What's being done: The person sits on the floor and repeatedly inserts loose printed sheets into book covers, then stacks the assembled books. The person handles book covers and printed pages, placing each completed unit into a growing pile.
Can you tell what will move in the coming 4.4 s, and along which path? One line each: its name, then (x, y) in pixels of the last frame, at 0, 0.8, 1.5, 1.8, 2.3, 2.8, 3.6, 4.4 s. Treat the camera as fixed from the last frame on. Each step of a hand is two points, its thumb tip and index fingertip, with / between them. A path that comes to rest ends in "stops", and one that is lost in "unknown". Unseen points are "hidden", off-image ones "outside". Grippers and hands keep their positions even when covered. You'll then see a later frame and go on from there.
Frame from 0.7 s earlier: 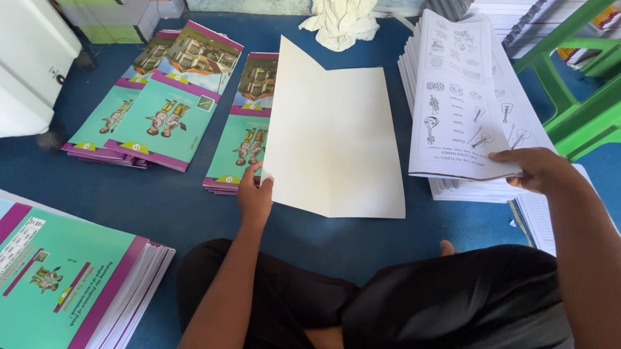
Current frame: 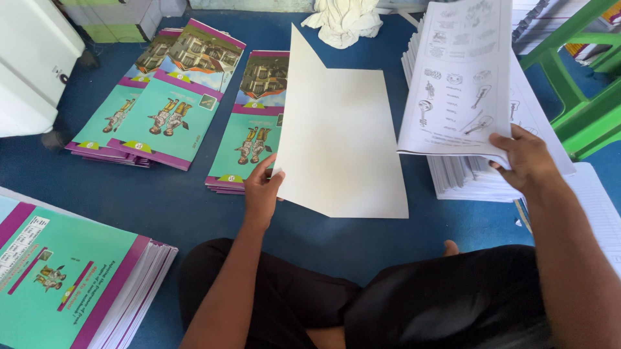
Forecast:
green and purple book cover with white inside: (336, 141) (315, 145) (323, 145) (327, 136) (339, 131) (354, 136) (351, 138) (358, 147)
folded bundle of printed sheets: (458, 80) (358, 124) (353, 132) (360, 135) (374, 137) hidden hidden hidden
left hand: (283, 174)/(278, 154) (290, 178)/(289, 159) (328, 192)/(316, 172) (344, 199)/(325, 173) (343, 195)/(336, 185) (330, 205)/(331, 195) (324, 192)/(323, 184) (328, 200)/(326, 194)
right hand: (495, 136)/(488, 129) (398, 164)/(395, 156) (386, 175)/(385, 166) (388, 178)/(387, 167) (388, 182)/(389, 171) (384, 181)/(383, 171) (385, 178)/(384, 173) (381, 172)/(382, 164)

